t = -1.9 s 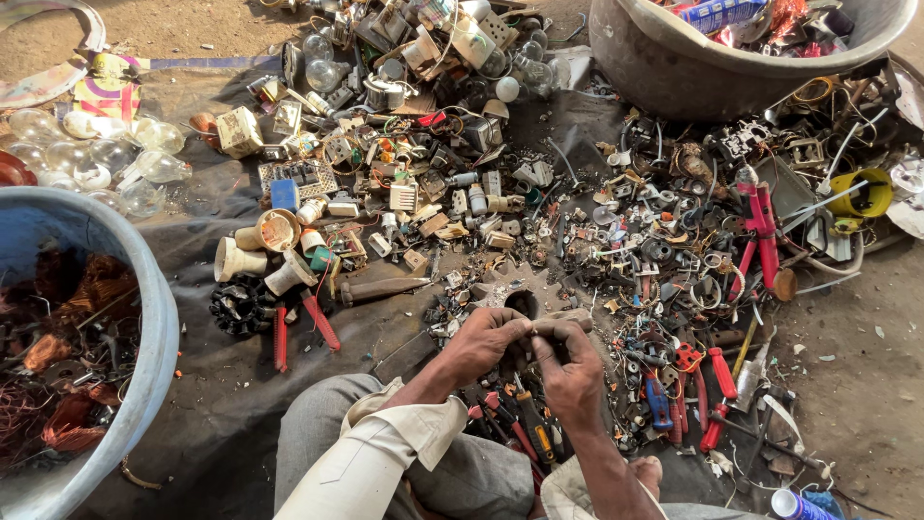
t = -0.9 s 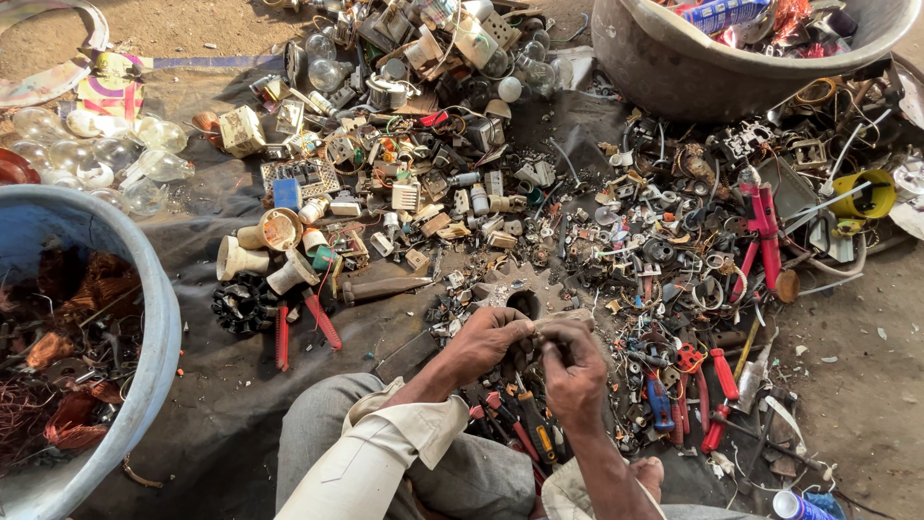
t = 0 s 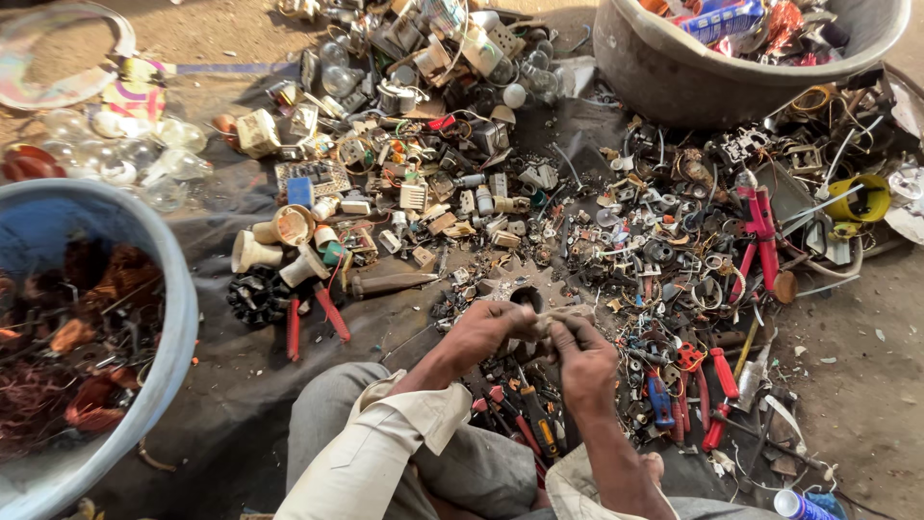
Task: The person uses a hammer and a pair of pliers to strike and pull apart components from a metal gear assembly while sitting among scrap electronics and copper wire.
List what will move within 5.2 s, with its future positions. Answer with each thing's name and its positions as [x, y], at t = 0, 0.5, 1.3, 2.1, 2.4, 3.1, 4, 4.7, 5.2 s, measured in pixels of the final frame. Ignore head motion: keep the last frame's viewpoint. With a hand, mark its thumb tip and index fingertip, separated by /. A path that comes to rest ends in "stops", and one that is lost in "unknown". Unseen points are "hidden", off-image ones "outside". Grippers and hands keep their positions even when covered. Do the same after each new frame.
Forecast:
steel hammer with dark handle: [575, 315] [575, 315] [566, 333] [542, 355] stops
bunch of small electrical scrap parts: [481, 211] [481, 211] [481, 211] [481, 211] [481, 211] [481, 211] [481, 211] [463, 196] [382, 171]
left hand: [524, 307]/[537, 326] [316, 277]/[314, 275] [487, 282]/[476, 268] [533, 225]/[533, 226] [605, 227]/[614, 203] [578, 216]/[579, 208] [611, 209]/[575, 193] [509, 186]/[502, 183] [430, 142]/[422, 144]
right hand: [556, 329]/[548, 320] [585, 362]/[588, 343] [556, 377]/[574, 359] [542, 379]/[561, 364] [539, 377]/[558, 365] [538, 378]/[561, 363] [535, 377]/[556, 364] [539, 378]/[561, 363] [542, 374]/[559, 365]

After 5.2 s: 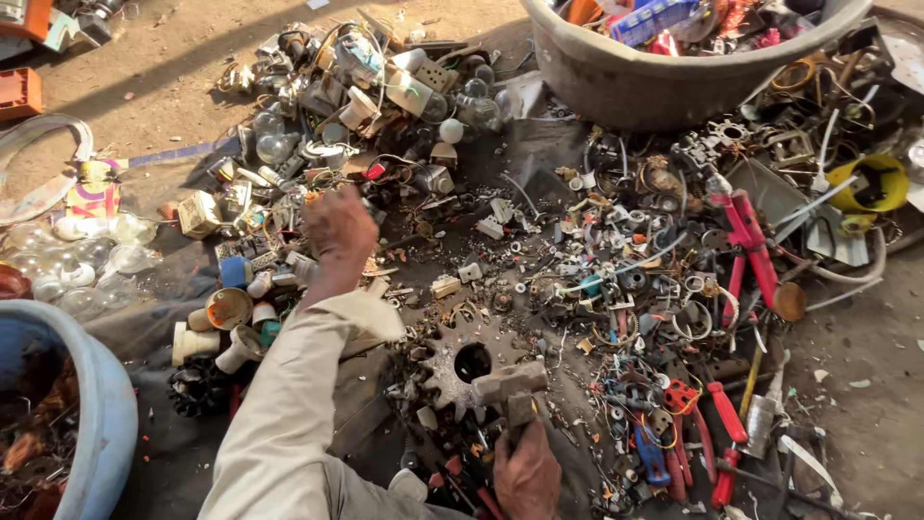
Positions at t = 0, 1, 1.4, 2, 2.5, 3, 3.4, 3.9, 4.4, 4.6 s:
steel hammer with dark handle: [518, 404] [518, 406] [520, 406] [530, 397] [527, 386] [522, 393] [524, 393] [512, 399] [492, 403] [498, 405]
small grey switch part: hidden hidden hidden hidden [427, 394] [430, 375] [429, 374] [443, 370] stops
left hand: [359, 200]/[351, 204] [432, 247]/[417, 250] [484, 280]/[468, 266] [372, 340]/[362, 316] [427, 398]/[417, 375] [447, 398]/[431, 365] [437, 391]/[425, 373] [445, 389]/[434, 359] [443, 390]/[418, 345] [440, 392]/[419, 346]
right hand: [506, 433]/[527, 419] [505, 435]/[524, 426] [506, 430]/[528, 416] [511, 426]/[531, 406] [504, 423]/[514, 404] [496, 429]/[505, 408] [497, 429]/[508, 408] [500, 427]/[502, 426] [483, 434]/[504, 392] [480, 434]/[496, 396]

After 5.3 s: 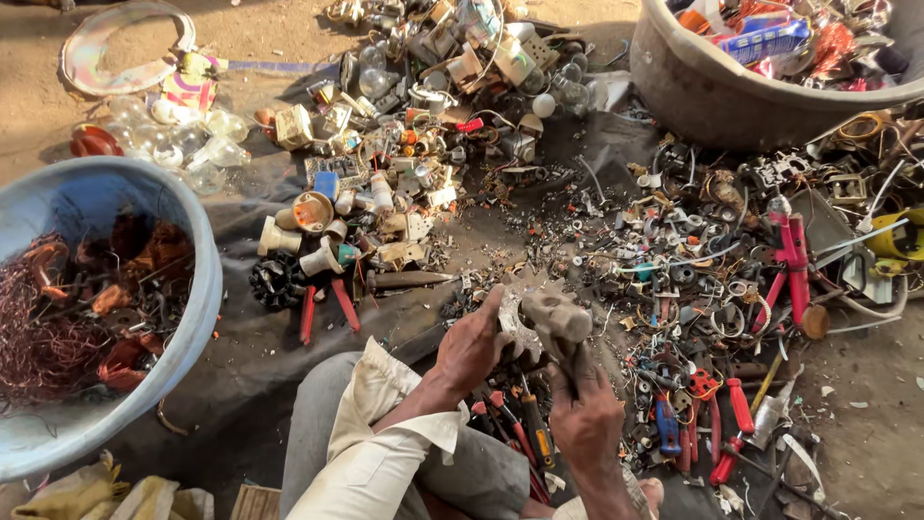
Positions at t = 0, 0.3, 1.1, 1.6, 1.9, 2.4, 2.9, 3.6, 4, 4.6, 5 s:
steel hammer with dark handle: [564, 342] [559, 338] [560, 342] [542, 336] [573, 347] hidden hidden [642, 389] [642, 389] [653, 372] [648, 377]
small grey switch part: [508, 309] [505, 306] [501, 307] [498, 308] [507, 307] [553, 307] [543, 317] [542, 342] hidden hidden hidden
white cylindrical lamp holder: [381, 191] [381, 191] [381, 191] [381, 191] [381, 191] [381, 191] [381, 191] [381, 191] [381, 191] [395, 190] [429, 216]
left hand: [500, 334]/[497, 286] [497, 334]/[495, 290] [496, 327]/[496, 320] [494, 327]/[495, 322] [511, 321]/[504, 315] [503, 325]/[499, 323] [480, 303]/[464, 300] [535, 355]/[539, 330] [493, 285]/[492, 295] [392, 188]/[371, 187] [443, 214]/[445, 194]
right hand: [553, 370]/[577, 341] [551, 367]/[575, 341] [548, 368]/[573, 335] [542, 364]/[555, 343] [563, 372]/[566, 370] [545, 313]/[550, 299] [542, 349]/[538, 341] [543, 355]/[539, 345] [874, 168]/[859, 185] [607, 401]/[640, 374] [627, 392]/[651, 374]

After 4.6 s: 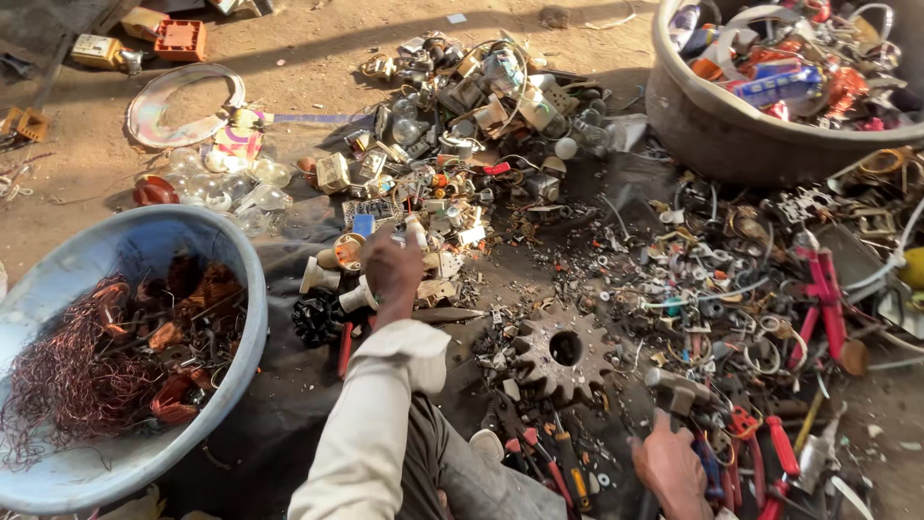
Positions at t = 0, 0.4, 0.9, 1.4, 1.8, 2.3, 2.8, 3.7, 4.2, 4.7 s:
steel hammer with dark handle: [674, 407] [669, 412] [655, 417] [580, 385] [574, 394] [561, 378] [581, 382] [586, 387] [591, 379] [591, 379]
white cylindrical lamp holder: [414, 231] [449, 256] [523, 353] [524, 351] [523, 356] [517, 353] [499, 352] [522, 340] [546, 391] [632, 380]
left hand: [413, 230]/[392, 230] [463, 255]/[464, 236] [503, 359]/[511, 346] [518, 370]/[512, 354] [514, 364]/[512, 357] [509, 368]/[507, 361] [503, 366]/[500, 345] [503, 346]/[518, 327] [531, 396]/[547, 376] [529, 384]/[544, 379]
right hand: [629, 437]/[661, 409] [649, 427]/[672, 409] [640, 411]/[638, 412] [576, 400]/[582, 392] [565, 406]/[573, 391] [562, 398]/[563, 392] [577, 396]/[570, 395] [573, 400]/[578, 410] [544, 413]/[565, 374] [641, 381]/[625, 378]

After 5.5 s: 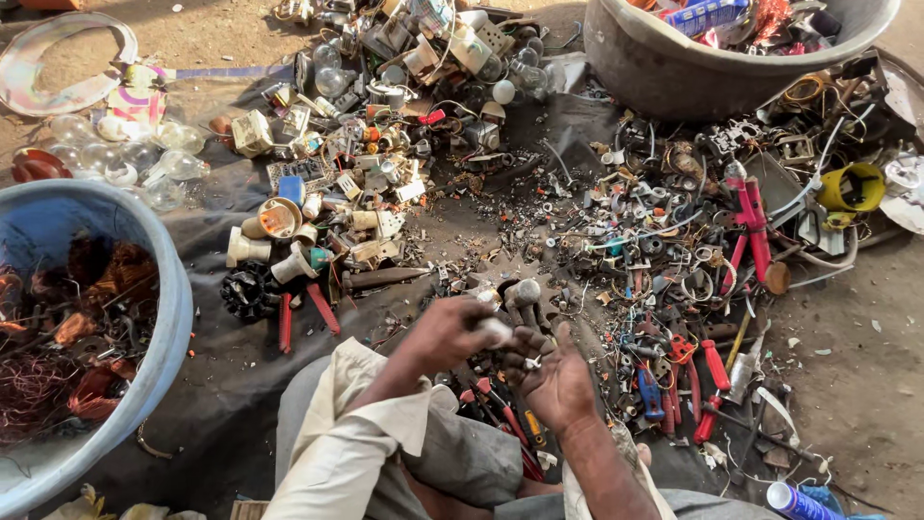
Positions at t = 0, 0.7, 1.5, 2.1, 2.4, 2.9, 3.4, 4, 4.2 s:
steel hammer with dark handle: [528, 306] [528, 306] [528, 327] [511, 317] [511, 314] [496, 340] [501, 333] [575, 345] [574, 343]
left hand: [497, 336]/[494, 315] [522, 371]/[537, 356] [477, 305]/[476, 306] [474, 315]/[470, 309] [466, 308]/[466, 313] [435, 287]/[429, 280] [436, 286]/[435, 277] [499, 306]/[498, 311] [507, 291]/[507, 297]
right hand: [568, 326]/[525, 332] [571, 326]/[528, 311] [522, 348]/[553, 330] [533, 336]/[541, 320] [527, 345]/[540, 325] [517, 356]/[530, 334] [534, 349]/[536, 334] [552, 359]/[573, 361] [560, 350]/[580, 342]

